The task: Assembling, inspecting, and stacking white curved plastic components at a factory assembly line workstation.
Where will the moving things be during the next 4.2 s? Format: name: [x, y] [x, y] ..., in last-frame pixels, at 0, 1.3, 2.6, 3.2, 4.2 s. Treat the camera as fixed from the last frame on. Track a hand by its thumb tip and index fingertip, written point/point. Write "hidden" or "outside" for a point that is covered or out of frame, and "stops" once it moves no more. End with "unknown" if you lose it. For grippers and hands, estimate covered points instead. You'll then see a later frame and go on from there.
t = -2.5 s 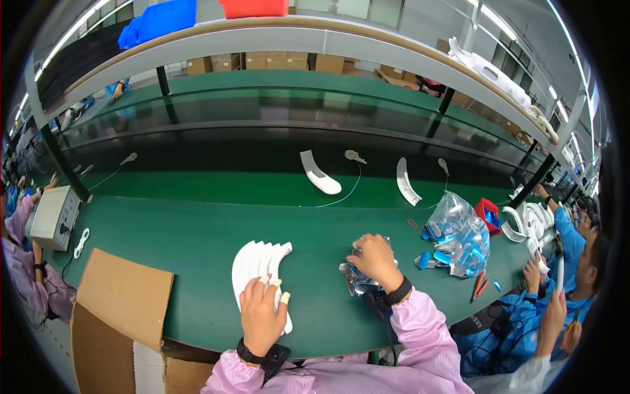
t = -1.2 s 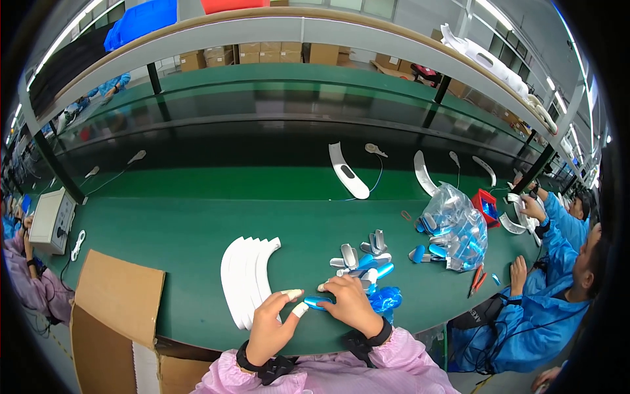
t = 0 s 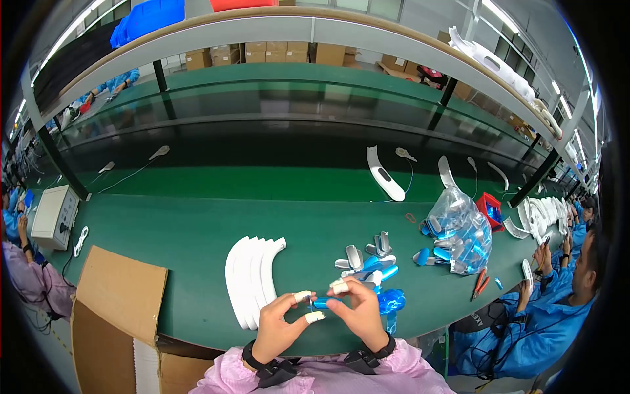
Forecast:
white curved plastic shell: [267, 277] [267, 277] [271, 273] [300, 284] [315, 233]
small oval gray insert: [311, 302] [297, 305] [323, 294] [308, 296] hidden
left hand: [317, 316]/[313, 294] [303, 314]/[308, 295] [291, 304]/[267, 274] [292, 322]/[287, 280] [264, 291]/[257, 282]
right hand: [324, 300]/[325, 294] [381, 314]/[386, 307] [333, 288]/[326, 287] [313, 299]/[306, 276] [326, 265]/[320, 254]

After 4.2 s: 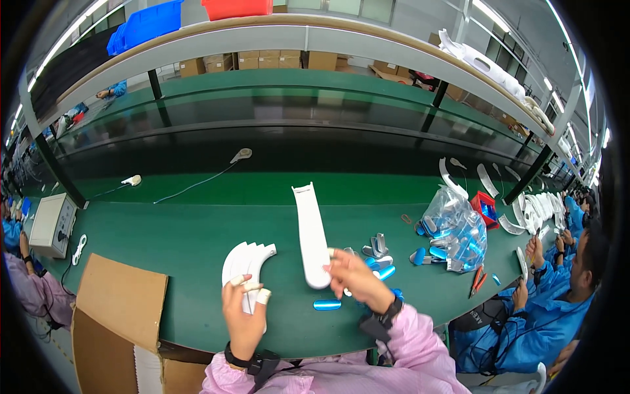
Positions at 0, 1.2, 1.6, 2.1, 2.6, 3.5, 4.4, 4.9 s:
white curved plastic shell: [312, 236] [456, 168] stops
white curved plastic shell: [254, 273] [254, 273] [254, 273] [254, 273] [254, 273] [254, 273] [254, 273] [279, 276]
small oval gray insert: [327, 305] [320, 300] [321, 308] [322, 315] [294, 304] [312, 312] [334, 304] [326, 305]
left hand: [264, 295]/[257, 286] [321, 321]/[312, 295] [318, 322]/[313, 294] [317, 333]/[320, 309] [295, 308]/[301, 297] [302, 321]/[300, 312] [304, 311]/[306, 301] [294, 307]/[284, 282]
right hand: [323, 268]/[318, 257] [316, 303]/[318, 299] [318, 316]/[321, 303] [318, 331]/[326, 324] [364, 295]/[372, 292] [322, 318]/[322, 311] [341, 301]/[329, 293] [330, 308]/[323, 293]

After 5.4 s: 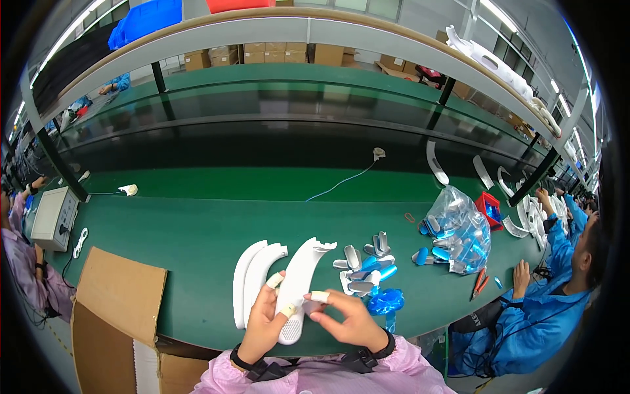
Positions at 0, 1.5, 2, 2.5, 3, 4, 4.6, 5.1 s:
white curved plastic shell: [296, 287] [290, 256] [413, 177] stops
white curved plastic shell: [254, 277] [254, 277] [257, 281] [271, 273] stops
white curved plastic shell: [247, 280] [247, 280] [247, 277] [258, 268] [260, 275] stops
white curved plastic shell: [238, 282] [238, 282] [244, 272] [254, 266] [253, 278] stops
small oval gray insert: [308, 304] [290, 261] [415, 176] stops
small oval gray insert: hidden hidden hidden hidden [325, 292] [314, 308] [313, 308] [291, 301]
blue protective film: hidden hidden hidden hidden hidden hidden [315, 306] [395, 295]
left hand: [291, 309]/[280, 272] [285, 295]/[267, 262] [259, 294]/[240, 274] [284, 297]/[270, 275] [323, 315]/[314, 282] [309, 319]/[315, 299] [312, 322]/[314, 305] [291, 310]/[295, 300]
right hand: [313, 320]/[306, 299] [313, 301]/[307, 285] [349, 240]/[357, 226] [348, 260]/[357, 251] [318, 298]/[326, 297] [306, 319]/[314, 310] [313, 315]/[316, 312] [388, 295]/[392, 290]

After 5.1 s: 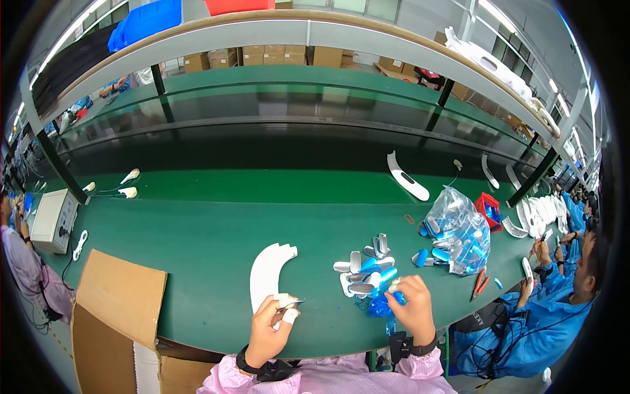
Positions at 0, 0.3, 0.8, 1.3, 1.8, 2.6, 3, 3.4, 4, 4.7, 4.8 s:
white curved plastic shell: [272, 278] [272, 278] [272, 278] [274, 271] [296, 286] [302, 293] [289, 288] [324, 222] [334, 173] stops
small oval gray insert: [292, 303] [299, 308] [318, 308] [333, 284] [317, 291] [301, 295] [289, 295] [324, 224] [334, 171] stops
small oval gray insert: hidden hidden hidden hidden hidden hidden hidden hidden [345, 264] [314, 297] [312, 302]
left hand: [292, 311]/[295, 301] [295, 315]/[300, 306] [302, 321]/[300, 310] [286, 307]/[288, 292] [286, 311]/[279, 277] [305, 322]/[288, 280] [298, 312]/[277, 272] [269, 298]/[257, 275] [282, 298]/[275, 281] [323, 315]/[315, 292] [321, 316]/[317, 296]
right hand: [388, 296]/[393, 292] [382, 309]/[386, 299] [320, 310]/[317, 302] [340, 288]/[334, 291] [324, 298]/[321, 284] [311, 305]/[324, 280] [306, 319]/[303, 298] [338, 241]/[336, 232] [347, 264]/[350, 258] [312, 307]/[319, 302] [314, 308]/[321, 304]

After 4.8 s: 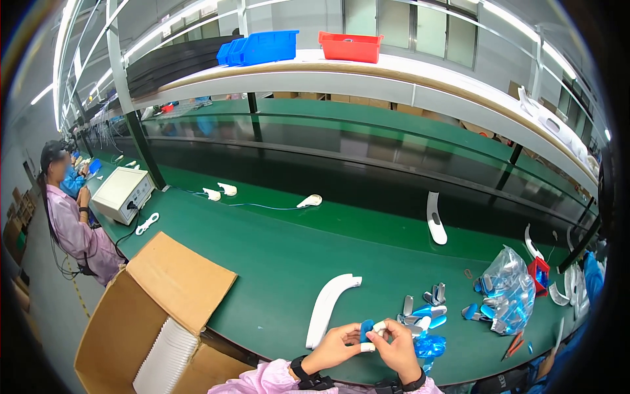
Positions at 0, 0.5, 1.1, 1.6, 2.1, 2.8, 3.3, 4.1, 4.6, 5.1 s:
white curved plastic shell: [325, 305] [325, 305] [325, 305] [325, 305] [325, 305] [325, 305] [325, 305] [342, 306] [360, 317] [361, 316]
small oval gray insert: [366, 331] [379, 329] [375, 337] [362, 321] [379, 328] [371, 327] [383, 328] [380, 322] [370, 317] [368, 318]
blue protective film: [366, 330] hidden hidden [427, 345] hidden hidden hidden hidden hidden hidden
left hand: [370, 345]/[371, 327] [369, 344]/[375, 332] [371, 352]/[377, 328] [350, 331]/[357, 314] [359, 337]/[367, 326] [363, 340]/[357, 332] [360, 341]/[361, 337] [333, 329]/[336, 305] [338, 343]/[340, 305] [351, 341]/[345, 309]
right hand: [366, 337]/[373, 334] [367, 331]/[377, 328] [375, 339]/[377, 338] [425, 349]/[434, 347] [374, 343]/[382, 332] [394, 348]/[405, 329] [383, 335]/[384, 326] [385, 326]/[385, 314] [369, 323]/[372, 312] [367, 319]/[384, 311]

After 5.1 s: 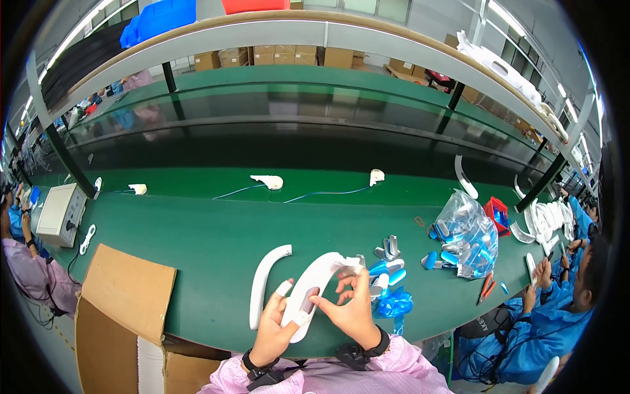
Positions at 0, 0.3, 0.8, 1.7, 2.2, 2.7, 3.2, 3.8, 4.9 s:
white curved plastic shell: [307, 292] [305, 284] [346, 206] [378, 171] [378, 171] [378, 171] [378, 171] hidden hidden
white curved plastic shell: [259, 282] [259, 282] [263, 276] [282, 277] [282, 277] [282, 277] [282, 277] [282, 277] [311, 298]
small oval gray insert: [309, 299] [305, 291] [346, 206] [380, 170] [380, 170] [380, 170] hidden hidden hidden
small oval gray insert: hidden hidden hidden [322, 315] [321, 306] [315, 310] [315, 310] [324, 297] [313, 304]
blue protective film: hidden hidden hidden [322, 315] [322, 305] [335, 303] [390, 308] hidden hidden
left hand: [307, 317]/[292, 283] [301, 308]/[296, 282] [257, 300]/[247, 278] [325, 325]/[325, 297] [321, 317]/[316, 297] [318, 319]/[319, 303] [311, 313]/[306, 300] [272, 294]/[260, 279] [304, 325]/[297, 287]
right hand: [316, 291]/[333, 279] [315, 304]/[312, 286] [358, 225]/[358, 220] [327, 311]/[321, 315] [320, 318]/[324, 309] [348, 301]/[346, 299] [379, 313]/[387, 303] [336, 299]/[339, 282] [315, 302]/[317, 292]

